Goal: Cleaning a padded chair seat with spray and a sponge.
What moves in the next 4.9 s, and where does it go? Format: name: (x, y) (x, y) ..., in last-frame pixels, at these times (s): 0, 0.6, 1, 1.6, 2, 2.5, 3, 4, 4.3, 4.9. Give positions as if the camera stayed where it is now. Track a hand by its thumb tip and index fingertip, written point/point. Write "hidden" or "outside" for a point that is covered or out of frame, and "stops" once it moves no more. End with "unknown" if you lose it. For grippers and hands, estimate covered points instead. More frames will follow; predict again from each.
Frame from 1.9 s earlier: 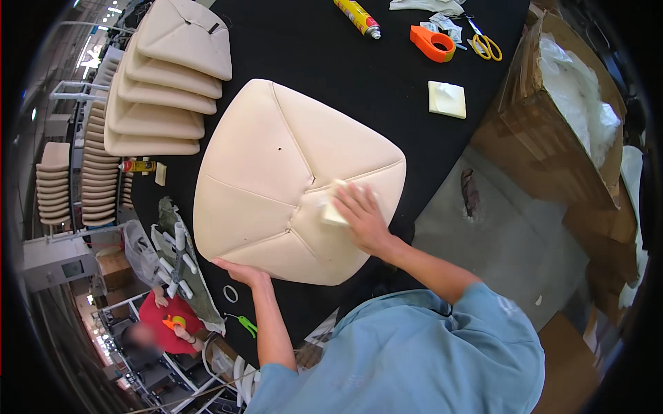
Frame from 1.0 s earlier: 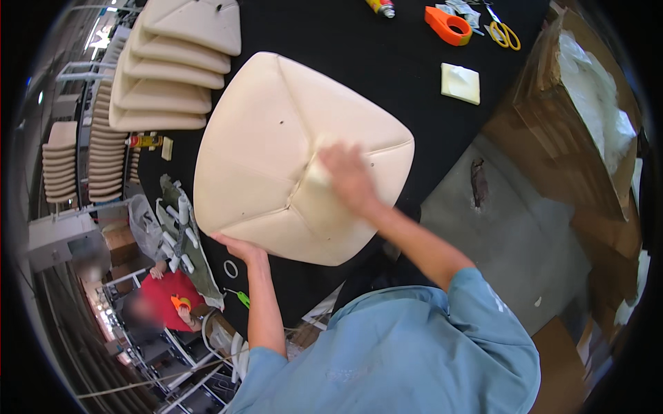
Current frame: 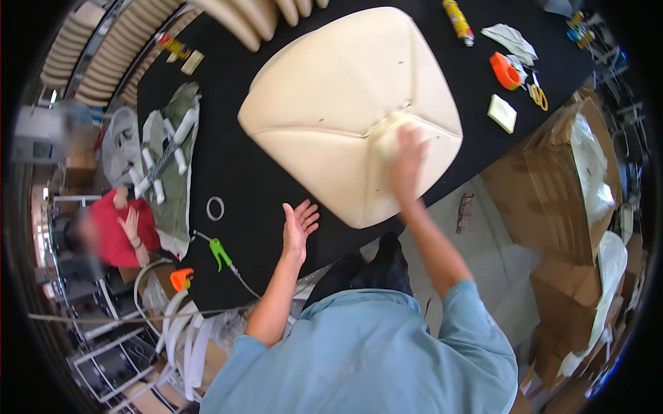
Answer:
cream padded chair seat: (354, 117) (354, 117) (354, 117) (354, 117) (354, 117) (354, 117) (354, 117) (354, 117) (366, 112) (369, 110)
pale yellow square sponge: (394, 139) (347, 203) (339, 176) (337, 173) (287, 126) (349, 217) (479, 164) (440, 150) (420, 155) (445, 95)
left hand: (285, 202)/(311, 201) (283, 235)/(305, 233) (292, 245)/(312, 243) (296, 249)/(315, 245) (291, 253)/(310, 249) (292, 254)/(310, 250) (301, 252)/(314, 250) (302, 218)/(308, 213) (281, 187)/(298, 177) (275, 178)/(286, 169)
right hand: (393, 161)/(396, 139) (347, 213)/(330, 194) (347, 189)/(331, 169) (344, 191)/(330, 173) (319, 148)/(282, 134) (362, 227)/(336, 218) (473, 167)/(472, 154) (427, 170)/(434, 148) (420, 179)/(423, 154) (441, 110)/(446, 91)

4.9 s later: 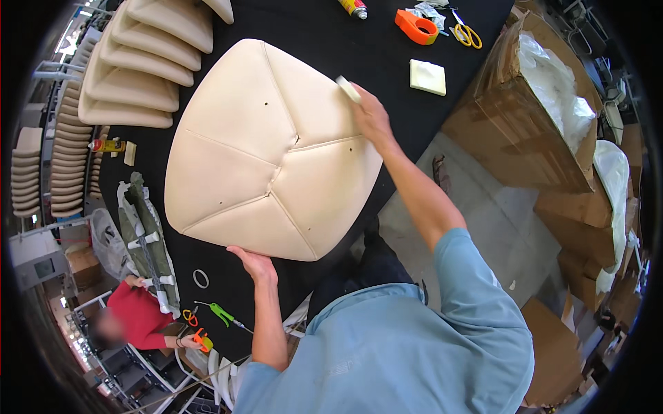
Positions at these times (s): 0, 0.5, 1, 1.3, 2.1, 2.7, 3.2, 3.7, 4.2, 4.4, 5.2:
pale yellow square sponge: (349, 90) (266, 51) (243, 81) (295, 106) (356, 191) (356, 210) (318, 255) (290, 194) (267, 231) (244, 215) (215, 215)
left hand: (225, 249)/(236, 229) (228, 246)/(241, 226) (230, 247)/(245, 229) (228, 247)/(245, 227) (222, 247)/(238, 225) (264, 252)/(290, 240) (239, 271)/(261, 260) (263, 289)/(281, 282) (271, 289)/(286, 279) stops
right hand: (351, 108)/(348, 85) (280, 73)/(268, 48) (256, 105)/(237, 82) (301, 124)/(285, 105) (360, 205)/(354, 185) (345, 222)/(355, 203) (329, 259)/(320, 248) (302, 203)/(284, 189) (277, 232)/(251, 230) (265, 225)/(238, 217) (236, 227)/(215, 229)

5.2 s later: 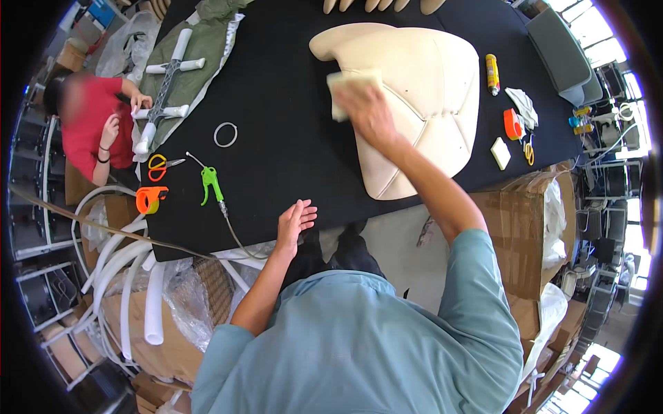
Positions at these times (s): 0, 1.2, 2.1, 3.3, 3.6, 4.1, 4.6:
pale yellow square sponge: (353, 93) (418, 103) (378, 40) (371, 82) (384, 226) (378, 227) (355, 214)
left hand: (297, 202)/(309, 204) (300, 187)/(309, 192) (314, 154)/(312, 152) (306, 124)/(321, 109) (310, 221)/(319, 207) (323, 257)/(328, 251) (322, 253)/(326, 247)
right hand: (355, 117)/(338, 101) (415, 120)/(417, 95) (389, 50)/(370, 35) (384, 100)/(368, 84) (400, 217)/(385, 214) (390, 215)/(374, 213) (363, 209)/(349, 205)

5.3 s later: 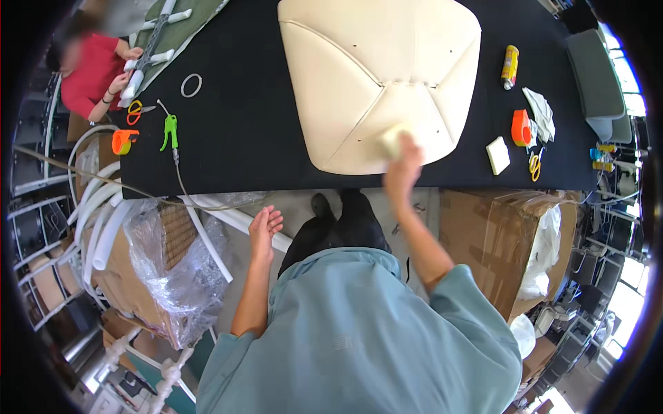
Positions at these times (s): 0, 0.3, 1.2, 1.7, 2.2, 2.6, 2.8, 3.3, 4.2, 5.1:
cream padded chair seat: (378, 76) (378, 76) (384, 81) (402, 79) (406, 68) (396, 69) (401, 64) (404, 70) (373, 73) (350, 86)
pale yellow square sponge: (395, 142) (373, 180) (371, 183) (454, 174) (454, 176) (344, 195) (447, 89) outside (480, 127) (478, 106)
left hand: (263, 208)/(272, 206) (276, 179)/(278, 175) (324, 107)/(321, 122) (347, 94)/(340, 114) (345, 84)/(344, 108) (293, 85)/(336, 114) (282, 93)/(341, 110) (274, 107)/(338, 115) (290, 100)/(289, 97) (260, 120)/(264, 124)
right hand: (399, 157)/(403, 138) (379, 187)/(380, 171) (367, 184)/(377, 171) (433, 181)/(448, 169) (435, 181)/(449, 166) (354, 210)/(354, 187) (433, 112)/(443, 91) outside (483, 130)/(482, 125) (532, 154)/(534, 150)

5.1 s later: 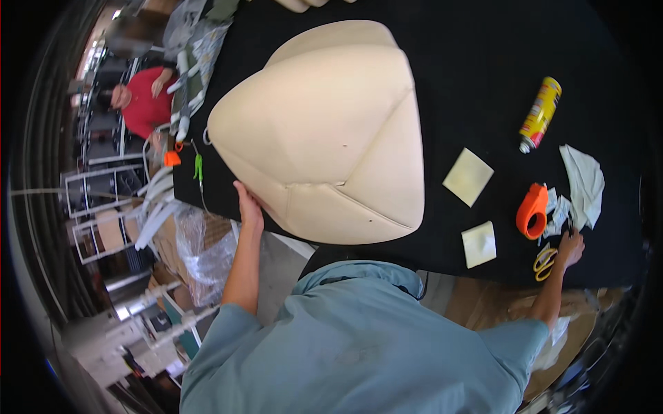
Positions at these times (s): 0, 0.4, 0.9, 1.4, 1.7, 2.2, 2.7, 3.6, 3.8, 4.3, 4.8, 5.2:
small black thread snips: (571, 228) (570, 238) (415, 242) (318, 202) (310, 191) (302, 190) (332, 224) (334, 193) (327, 189) (321, 190) (359, 211) (342, 245)
left hand: (234, 181)/(251, 175) (240, 184)/(254, 174) (309, 190)/(294, 184) (305, 183)/(300, 182) (303, 181)/(297, 182) (305, 182)/(299, 182) (239, 203)/(248, 199) (323, 182)/(317, 180) (320, 181)/(316, 182) (321, 182)/(316, 183) (244, 227)/(253, 225) (277, 235)/(278, 230)
right hand: (567, 234)/(574, 229) (564, 240)/(569, 238) (418, 245)/(422, 231) (333, 202)/(333, 186) (332, 189)/(326, 177) (325, 188)/(318, 178) (349, 222)/(343, 209) (355, 194)/(349, 181) (350, 190)/(343, 179) (344, 188)/(339, 181) (373, 211)/(370, 196) (355, 245)/(354, 242)

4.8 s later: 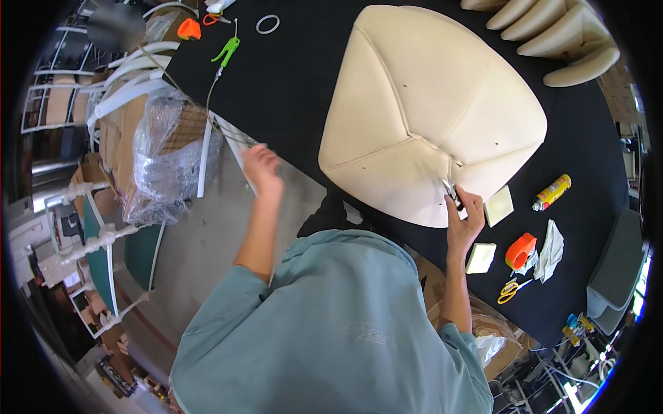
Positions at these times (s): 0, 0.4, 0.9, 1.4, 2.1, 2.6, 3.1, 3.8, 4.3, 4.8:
cream padded chair seat: (430, 117) (430, 117) (422, 125) (416, 112) (406, 109) (412, 110) (431, 116) (436, 109) (434, 109) (430, 110)
pale yellow square sponge: (498, 206) (498, 206) (498, 206) (498, 206) (499, 198) (498, 251) (532, 171) (335, 119) (320, 143) (382, 166)
small black thread snips: (453, 195) (389, 215) (421, 250) (500, 281) (509, 275) hidden hidden hidden hidden hidden
left hand: (257, 148)/(268, 150) (282, 173)/(285, 168) (334, 130)/(331, 117) (309, 117)/(312, 115) (298, 132)/(298, 130) (304, 119)/(309, 120) (336, 23)/(369, 41) (370, 27)/(391, 52) (361, 42)/(377, 60) (380, 165)/(382, 153)
right hand: (446, 198)/(455, 185) (393, 219)/(388, 216) (419, 252)/(414, 248) (489, 277)/(492, 276) (483, 203)/(501, 187) (494, 252)/(494, 246) (530, 169)/(525, 165) (347, 146)/(339, 119) (338, 163)/(326, 136) (364, 200)/(389, 163)

